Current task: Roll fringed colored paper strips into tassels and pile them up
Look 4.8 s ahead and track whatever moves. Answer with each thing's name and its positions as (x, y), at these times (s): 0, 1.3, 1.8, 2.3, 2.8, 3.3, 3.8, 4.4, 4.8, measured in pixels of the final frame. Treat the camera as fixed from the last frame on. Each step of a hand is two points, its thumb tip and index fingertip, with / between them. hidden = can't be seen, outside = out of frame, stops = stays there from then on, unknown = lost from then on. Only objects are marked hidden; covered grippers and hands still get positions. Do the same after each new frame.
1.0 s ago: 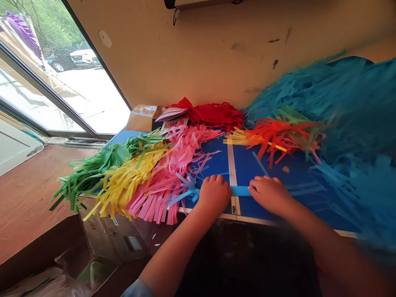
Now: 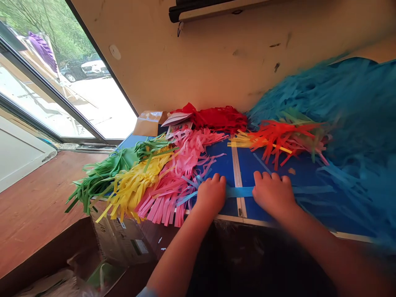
blue fringed paper tassel: (239, 192) (251, 191) (245, 190) (249, 193) (255, 186) (255, 188) (256, 192) (256, 189) (260, 192)
left hand: (222, 188)/(223, 185) (250, 220)/(235, 190) (248, 218)/(234, 191) (240, 201)/(238, 195) (249, 194)/(247, 193) (246, 194)/(246, 193) (249, 198)/(246, 198) (241, 196)/(239, 192) (249, 195)/(250, 194)
right hand: (260, 185)/(257, 179) (276, 178)/(271, 176) (245, 217)/(252, 188) (263, 202)/(257, 199) (264, 191)/(262, 197) (259, 194)/(261, 195) (265, 194)/(263, 201) (268, 193)/(269, 198) (266, 194)/(267, 198)

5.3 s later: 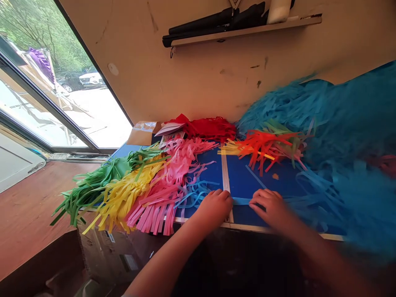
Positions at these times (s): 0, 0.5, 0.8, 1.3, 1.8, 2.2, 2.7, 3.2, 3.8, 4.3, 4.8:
blue fringed paper tassel: (241, 201) (241, 200) (239, 200) (243, 199) (243, 200) (229, 195) (236, 203) (237, 198) (235, 199) (235, 200) (241, 199)
left hand: (230, 205)/(228, 205) (226, 196)/(222, 198) (227, 195)/(223, 196) (231, 194)/(231, 184) (239, 232)/(230, 195) (237, 234)/(230, 196) (228, 205)/(227, 202) (231, 202)/(231, 202) (217, 200)/(216, 201) (215, 197)/(213, 198) (228, 202)/(236, 195)
right hand: (252, 202)/(250, 206) (254, 197)/(255, 203) (254, 196)/(255, 204) (265, 195)/(260, 186) (265, 193)/(257, 186) (226, 222)/(228, 196) (245, 203)/(242, 203) (241, 199)/(241, 202) (253, 197)/(253, 201) (253, 194)/(255, 202) (255, 195)/(252, 189)

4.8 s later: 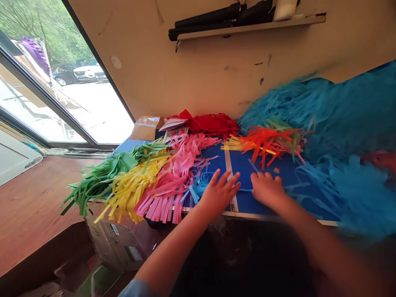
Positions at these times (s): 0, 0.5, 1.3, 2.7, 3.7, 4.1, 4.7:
blue fringed paper tassel: (244, 190) (247, 188) (232, 183) (241, 187) (243, 206) (210, 207) (253, 214)
left hand: (233, 192)/(239, 186) (257, 212)/(244, 190) (233, 198)/(227, 183) (236, 189)/(235, 190) (241, 203)/(240, 205) (247, 207)/(244, 212) (249, 201)/(253, 205)
right hand: (257, 186)/(254, 181) (255, 186)/(253, 182) (242, 184)/(239, 183) (245, 186)/(245, 191) (246, 208)/(241, 203) (251, 220)/(244, 210) (257, 203)/(255, 204)

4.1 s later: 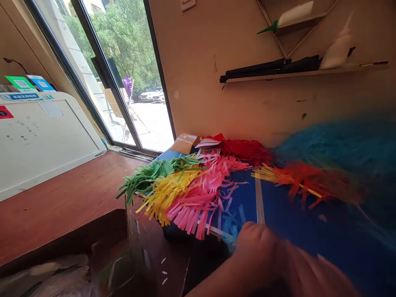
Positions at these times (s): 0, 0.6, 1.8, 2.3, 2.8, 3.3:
blue fringed paper tassel: (238, 231) (290, 256) (254, 234) (251, 234) (254, 233) (282, 256)
left hand: (282, 246)/(277, 251) (285, 239)/(291, 245) (286, 255)/(290, 259) (289, 263)/(291, 275) (294, 273)/(295, 261) (287, 261)/(285, 264)
right hand: (286, 263)/(278, 248) (296, 245)/(292, 246) unknown

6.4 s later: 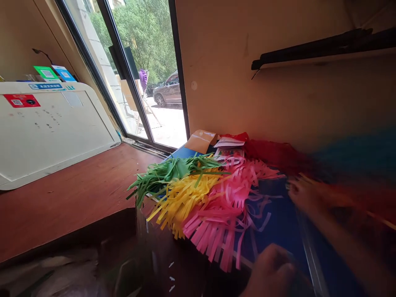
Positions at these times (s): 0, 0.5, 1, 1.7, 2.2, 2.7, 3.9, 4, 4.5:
left hand: (301, 268)/(290, 265) (321, 279)/(326, 282) (348, 277)/(343, 284) (340, 272)/(338, 279) (337, 274)/(339, 284) (345, 289)/outside (352, 295)/outside (351, 294)/outside (353, 296)/(355, 296)

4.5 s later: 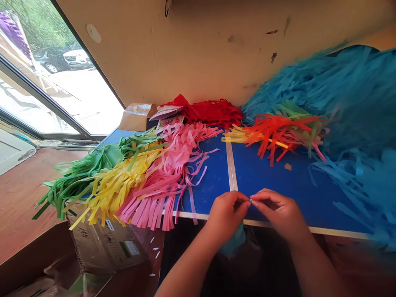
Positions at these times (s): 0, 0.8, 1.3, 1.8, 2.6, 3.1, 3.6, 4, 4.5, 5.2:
blue fringed paper tassel: (238, 236) (235, 236) (235, 236) (239, 236) (243, 223) (265, 174) (281, 137) stops
left hand: (249, 203)/(250, 203) (249, 203)/(251, 204) (248, 202)/(244, 195) (250, 206)/(252, 205) (249, 209)/(251, 211) (244, 201)/(243, 182) (260, 219)/(251, 216) (253, 224)/(247, 228) (249, 212)/(239, 224) (248, 205)/(240, 220)
right hand: (254, 200)/(251, 200) (252, 198)/(249, 194) (252, 199)/(247, 199) (253, 198)/(254, 206) (265, 190)/(262, 194) unknown

